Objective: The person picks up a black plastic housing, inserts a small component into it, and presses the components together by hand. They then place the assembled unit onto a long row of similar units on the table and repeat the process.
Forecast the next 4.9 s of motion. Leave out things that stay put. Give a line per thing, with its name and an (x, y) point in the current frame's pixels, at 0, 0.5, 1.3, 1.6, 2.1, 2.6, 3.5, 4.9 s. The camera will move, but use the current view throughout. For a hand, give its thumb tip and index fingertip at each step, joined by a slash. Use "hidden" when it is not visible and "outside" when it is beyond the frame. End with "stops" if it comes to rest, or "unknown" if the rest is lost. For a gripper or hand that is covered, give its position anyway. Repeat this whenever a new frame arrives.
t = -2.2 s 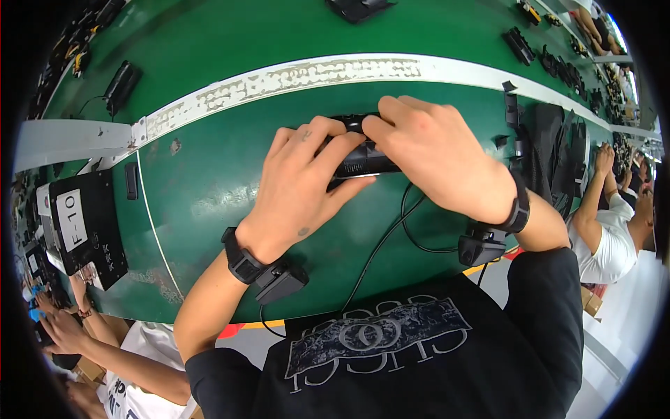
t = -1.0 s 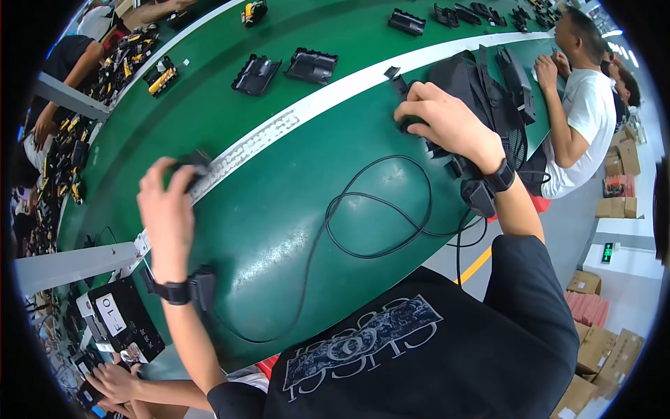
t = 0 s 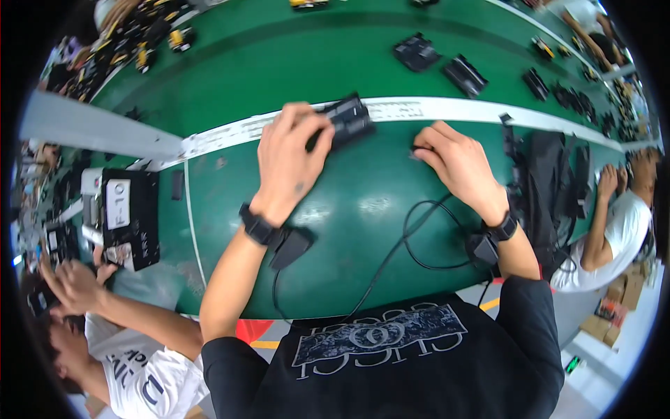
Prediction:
black plastic housing: (345, 120) (336, 70) stops
black plastic housing: hidden hidden (294, 85) (363, 134) (363, 138) (279, 46) (346, 30) (346, 30)
small black component: (416, 155) (416, 147) (416, 147) (407, 144) (404, 145) (410, 147) (411, 144) (399, 147)
left hand: (328, 136)/(327, 126) (180, 88)/(167, 78) (266, 96)/(267, 83) (281, 147)/(276, 129) (364, 169)/(369, 141) (267, 59)/(250, 31) (168, 90)/(157, 96) (324, 161)/(330, 125)
right hand: (418, 158)/(423, 149) (420, 149)/(427, 143) (419, 150)/(428, 143) (413, 148)/(422, 143) (407, 150)/(418, 144) (415, 148)/(425, 143) (415, 145)/(424, 141) (407, 150)/(415, 146)

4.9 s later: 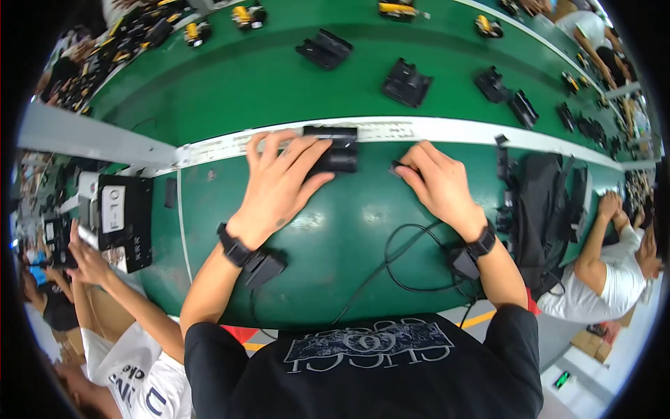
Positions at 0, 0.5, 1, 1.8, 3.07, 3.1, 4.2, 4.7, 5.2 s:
black plastic housing: (331, 149) (210, 56) (320, 27) stops
small black component: (395, 167) (400, 167) (407, 167) (401, 169) (417, 165) (416, 164) (436, 168) (428, 170) (426, 169)
left hand: (318, 176)/(324, 141) (194, 79)/(179, 63) (282, 121)/(277, 94) (460, 268)/(475, 269) (376, 143)/(362, 144) (376, 143)/(363, 144) (382, 149)/(375, 149) stops
right hand: (403, 170)/(412, 166) (408, 170)/(415, 168) (413, 167)/(422, 165) (406, 170)/(415, 168) (421, 165)/(427, 165) (422, 164)/(428, 165) (443, 165)/(446, 164) (437, 168)/(439, 166) (435, 167)/(437, 166)

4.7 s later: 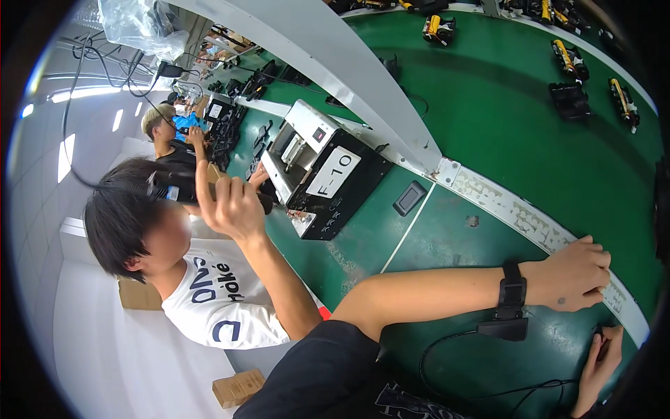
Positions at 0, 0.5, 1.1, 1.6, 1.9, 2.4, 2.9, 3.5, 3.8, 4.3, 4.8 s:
black plastic housing: hidden hidden hidden (403, 73) (418, 67) (589, 147) (606, 158) stops
black plastic housing: hidden hidden hidden (417, 104) (417, 104) (417, 104) (412, 103) (598, 272) (589, 274) (578, 313) (579, 316)
small black component: (599, 333) (599, 332) (602, 335) (597, 323) (594, 318) (595, 313) (596, 309) (594, 310) (592, 314) (570, 293) (576, 282)
left hand: (593, 298)/(588, 292) (594, 299)/(590, 293) (600, 298)/(596, 291) (465, 95)/(449, 69) (472, 88)/(457, 74) (550, 132)/(555, 106) (451, 98)/(453, 87) (551, 237)/(580, 220) (567, 227)/(578, 223) (561, 282)/(565, 277) (572, 286)/(575, 279)
right hand: (604, 337)/(606, 336) (604, 336)/(605, 337) (603, 337)/(605, 336) (598, 327)/(603, 327) (593, 325)/(599, 324) (595, 318)/(601, 318) (595, 315)/(601, 314) (594, 315)/(601, 314) (593, 321)/(598, 320) (575, 296)/(582, 297) (585, 283)/(588, 281)

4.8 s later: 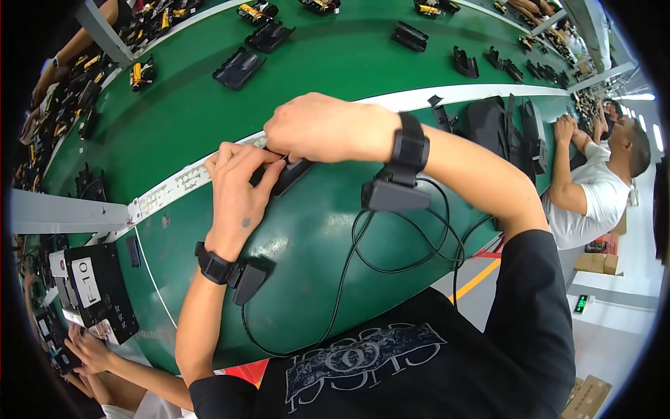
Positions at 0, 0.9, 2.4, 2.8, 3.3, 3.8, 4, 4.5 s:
black plastic housing: (269, 37) (269, 37) (333, 55) (339, 52) (348, 48) (351, 45) (368, 45) (368, 45)
black plastic housing: (239, 68) (239, 68) (297, 67) (299, 64) (312, 58) (310, 57) (330, 52) (330, 52)
black plastic housing: (286, 171) (282, 157) (183, 103) (233, 83) (281, 66) (267, 66) (287, 63) (287, 63)
black plastic housing: hidden hidden hidden (114, 177) (114, 177) (114, 177) (120, 173) (134, 163)
left hand: (281, 166)/(276, 160) (287, 156)/(280, 153) (223, 88)/(224, 62) (233, 105)/(236, 71) (283, 89)/(274, 58) (269, 83)/(256, 44) (135, 158)/(119, 131) (136, 180)/(132, 169)
right hand: (294, 151)/(295, 147) (303, 157)/(300, 139) (330, 73)/(323, 50) (341, 73)/(331, 50) (346, 71)/(336, 49) (352, 61)/(348, 36) (438, 122)/(435, 100) (432, 146)/(435, 134)

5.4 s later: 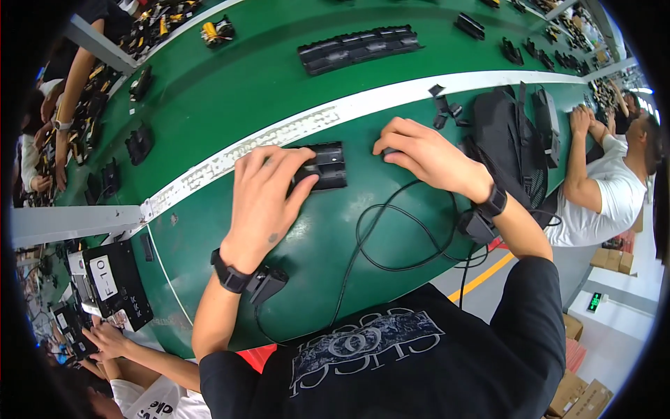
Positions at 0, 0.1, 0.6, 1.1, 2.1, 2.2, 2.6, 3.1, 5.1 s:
black plastic housing: (322, 166) (322, 167) (314, 162) (286, 151) (286, 151) (286, 151) (284, 152) (288, 153) (291, 150)
black plastic housing: (139, 144) (139, 144) (139, 144) (149, 137) (208, 187) (210, 191) (231, 181) (239, 178) (244, 170)
black plastic housing: (110, 176) (110, 176) (110, 176) (110, 176) (110, 176) (110, 176) (110, 176) (110, 176) (182, 227)
small black component: (388, 153) (390, 151) (389, 141) (375, 159) (340, 202) stops
left hand: (313, 181)/(310, 164) (318, 177)/(317, 163) (312, 166)/(313, 158) (162, 127)/(150, 127) (203, 192)/(199, 187) (203, 195)/(199, 189) (224, 186)/(220, 179) (230, 182)/(226, 174) (203, 242)/(191, 223)
right hand: (392, 166)/(386, 153) (390, 163)/(382, 151) (396, 143)/(393, 136) (338, 153)/(320, 121) (407, 136)/(397, 118) (389, 141)/(378, 122) (307, 161)/(284, 116) (308, 171)/(280, 132) (344, 175)/(320, 133)

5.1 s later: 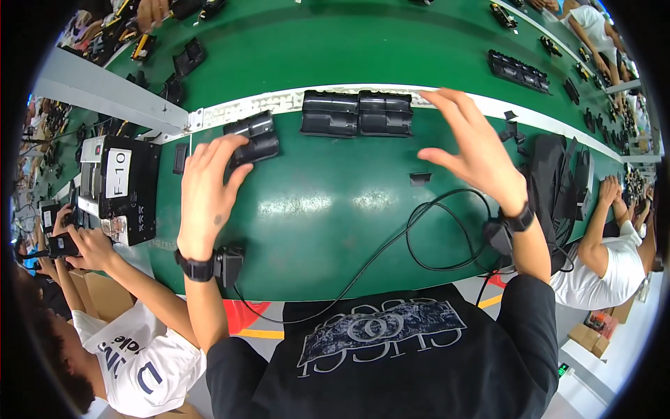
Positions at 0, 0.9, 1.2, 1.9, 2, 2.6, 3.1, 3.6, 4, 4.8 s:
black plastic housing: (385, 113) (363, 112) (393, 106) stops
black plastic housing: (330, 113) (315, 116) (336, 111) stops
black plastic housing: (252, 138) (272, 123) (284, 115) stops
black plastic housing: (188, 58) (188, 58) (188, 58) (213, 54) (216, 75) (355, 151) (411, 132) (442, 112) (442, 112) (432, 111)
black plastic housing: hidden hidden hidden hidden hidden (227, 72) (227, 72) (224, 79) (242, 70) (266, 71)
left hand: (251, 170)/(248, 145) (273, 145)/(274, 114) (212, 74)/(210, 54) (211, 85)/(205, 75) (212, 114)/(207, 102) (302, 188)/(329, 179) (287, 137)/(301, 115) (206, 93)/(206, 81) (228, 93)/(225, 83) (252, 78)/(258, 68)
right hand: (424, 155)/(421, 109) (356, 135)/(345, 82) (466, 120)/(467, 86) (500, 132)/(502, 124) (486, 129)/(488, 118) (383, 146)/(366, 108) (428, 132)/(420, 114) (458, 108)/(460, 103) (458, 112)/(461, 101) (440, 117)/(439, 109)

